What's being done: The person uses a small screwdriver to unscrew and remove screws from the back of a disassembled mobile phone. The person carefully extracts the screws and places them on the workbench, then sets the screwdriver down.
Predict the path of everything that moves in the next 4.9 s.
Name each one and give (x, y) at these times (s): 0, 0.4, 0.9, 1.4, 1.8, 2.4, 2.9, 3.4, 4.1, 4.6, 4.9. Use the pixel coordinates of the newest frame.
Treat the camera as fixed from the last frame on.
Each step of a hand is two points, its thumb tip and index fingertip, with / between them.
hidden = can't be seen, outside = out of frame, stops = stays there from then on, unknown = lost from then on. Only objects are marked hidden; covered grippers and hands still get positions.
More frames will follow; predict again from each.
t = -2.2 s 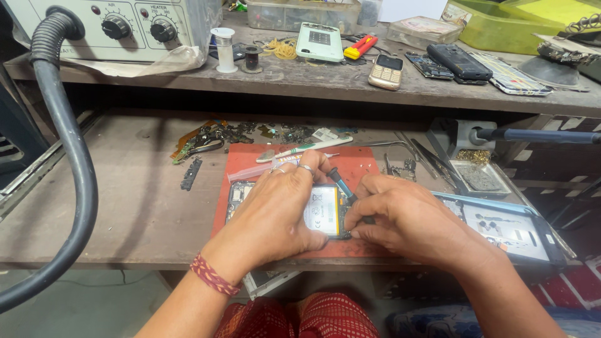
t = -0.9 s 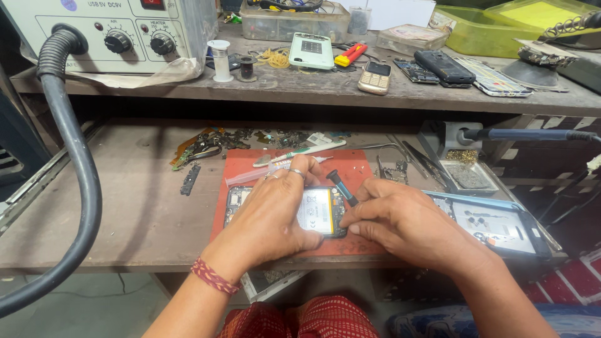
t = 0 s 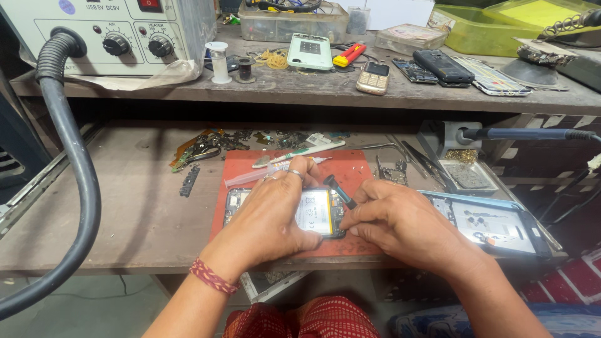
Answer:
small black and blue screwdriver: (346, 197) (343, 202) (343, 194) (339, 191) (333, 195) (331, 195) (327, 202) (328, 199) (336, 195) (343, 191) (355, 179)
right hand: (357, 236)/(342, 223) (358, 239)/(340, 225) (354, 233)/(346, 221) (351, 230)/(348, 219) (349, 231)/(342, 218) (349, 229)/(340, 220) (345, 225)/(345, 223) (347, 228)/(341, 220) (349, 234)/(344, 223) (351, 229)/(344, 219) (360, 199)/(346, 161)

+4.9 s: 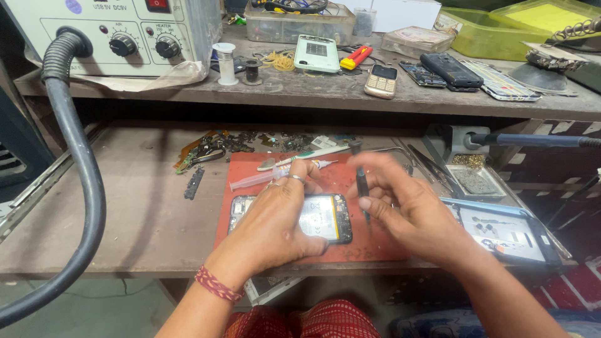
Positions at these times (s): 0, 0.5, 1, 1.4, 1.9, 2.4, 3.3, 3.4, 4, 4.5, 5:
small black and blue screwdriver: (362, 184) (353, 189) (346, 198) (345, 198) (347, 199) (348, 197) (368, 189) stops
left hand: (321, 245)/(315, 182) (321, 249)/(313, 181) (320, 248)/(313, 184) (320, 247)/(311, 183) (320, 249)/(313, 184) (320, 248)/(313, 184) (336, 231)/(318, 176) (337, 231)/(319, 176) (338, 234)/(321, 177) (339, 234)/(319, 179) (333, 229)/(333, 208)
right hand: (366, 205)/(353, 166) (350, 214)/(346, 189) (347, 221)/(342, 194) (347, 220)/(342, 192) (347, 220)/(346, 196) (347, 219)/(345, 192) (361, 205)/(361, 189) stops

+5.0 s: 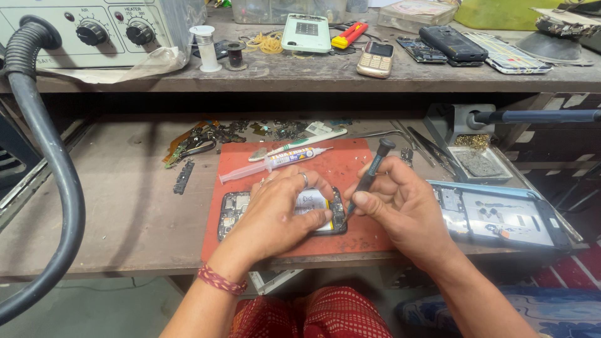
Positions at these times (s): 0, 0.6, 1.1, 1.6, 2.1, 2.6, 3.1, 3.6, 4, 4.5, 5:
small black and blue screwdriver: (367, 179) (369, 182) (369, 182) (367, 183) (370, 183) (364, 184) (357, 184) (349, 186) (341, 186) (339, 190) (339, 191)
left hand: (326, 221)/(326, 199) (329, 226)/(328, 214) (331, 227)/(328, 216) (329, 228)/(327, 217) (329, 228)/(327, 217) (328, 227)/(326, 216) (329, 228)/(327, 217) (328, 224)/(327, 213) (333, 175)/(331, 160) (357, 191)/(349, 171) (349, 190)/(351, 179)
right hand: (358, 195)/(360, 177) (356, 198)/(361, 177) (356, 198)/(361, 176) (356, 200)/(360, 178) (357, 199)/(363, 180) (353, 202)/(358, 181) (350, 204)/(346, 179) (344, 207)/(337, 179) (336, 211)/(333, 177) (335, 215)/(328, 185) (350, 198)/(333, 205)

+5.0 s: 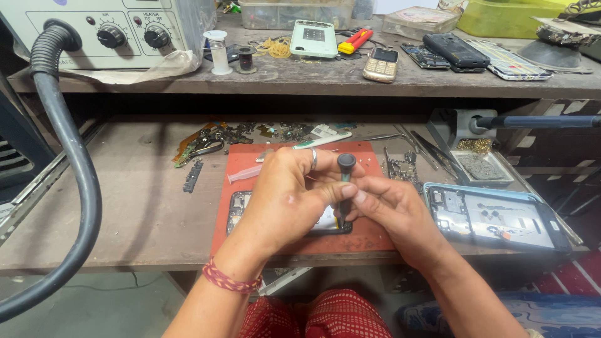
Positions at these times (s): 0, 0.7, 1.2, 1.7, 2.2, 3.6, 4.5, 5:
left hand: (354, 188)/(357, 177) (354, 193)/(342, 187) (354, 199)/(353, 170) (349, 194)/(362, 175) (343, 194)/(351, 183) (341, 196)/(349, 185) (352, 200)/(358, 179) (345, 201)/(349, 183)
right hand: (355, 196)/(338, 203) (346, 214)/(333, 182) (347, 212)/(332, 192) (345, 213)/(332, 193) (344, 210)/(330, 197) (345, 208)/(328, 196) (344, 211)/(335, 187) (345, 211)/(351, 201)

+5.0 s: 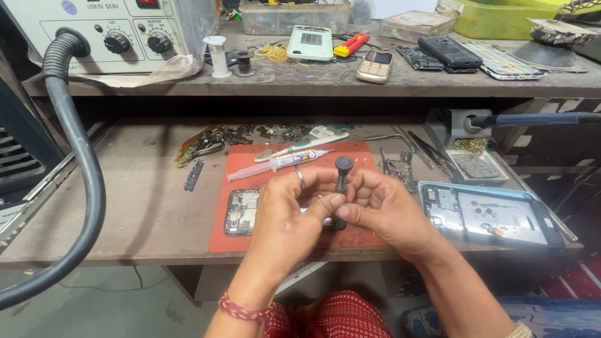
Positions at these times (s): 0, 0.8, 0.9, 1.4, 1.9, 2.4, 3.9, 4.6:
left hand: (338, 198)/(343, 180) (356, 202)/(347, 179) (351, 197)/(348, 180) (344, 191)/(342, 178) (340, 194)/(332, 181) (333, 197)/(338, 176) (354, 195)/(332, 175) (349, 196)/(345, 171)
right hand: (340, 208)/(346, 199) (339, 209)/(344, 201) (342, 214)/(339, 196) (339, 203)/(333, 181) (347, 204)/(345, 186) (342, 203)/(351, 183) (338, 198)/(339, 195) (338, 214)/(329, 194)

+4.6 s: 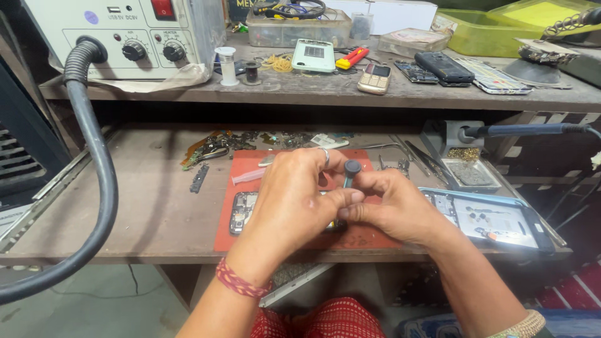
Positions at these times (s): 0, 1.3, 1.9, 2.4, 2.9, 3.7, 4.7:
small black and blue screwdriver: (346, 191) (335, 188) (339, 191) (330, 193) (331, 187) (336, 193) (329, 189)
left hand: (352, 194)/(348, 171) (341, 188)/(347, 153) (343, 200)/(351, 162) (333, 196)/(351, 156) (346, 188)/(332, 145) (341, 185)/(337, 149) (314, 209)/(302, 170)
right hand: (340, 213)/(331, 195) (338, 201)/(337, 193) (335, 210)/(333, 203) (334, 209)/(330, 207) (328, 211)/(340, 197) (331, 217)/(338, 205) (323, 210)/(334, 198)

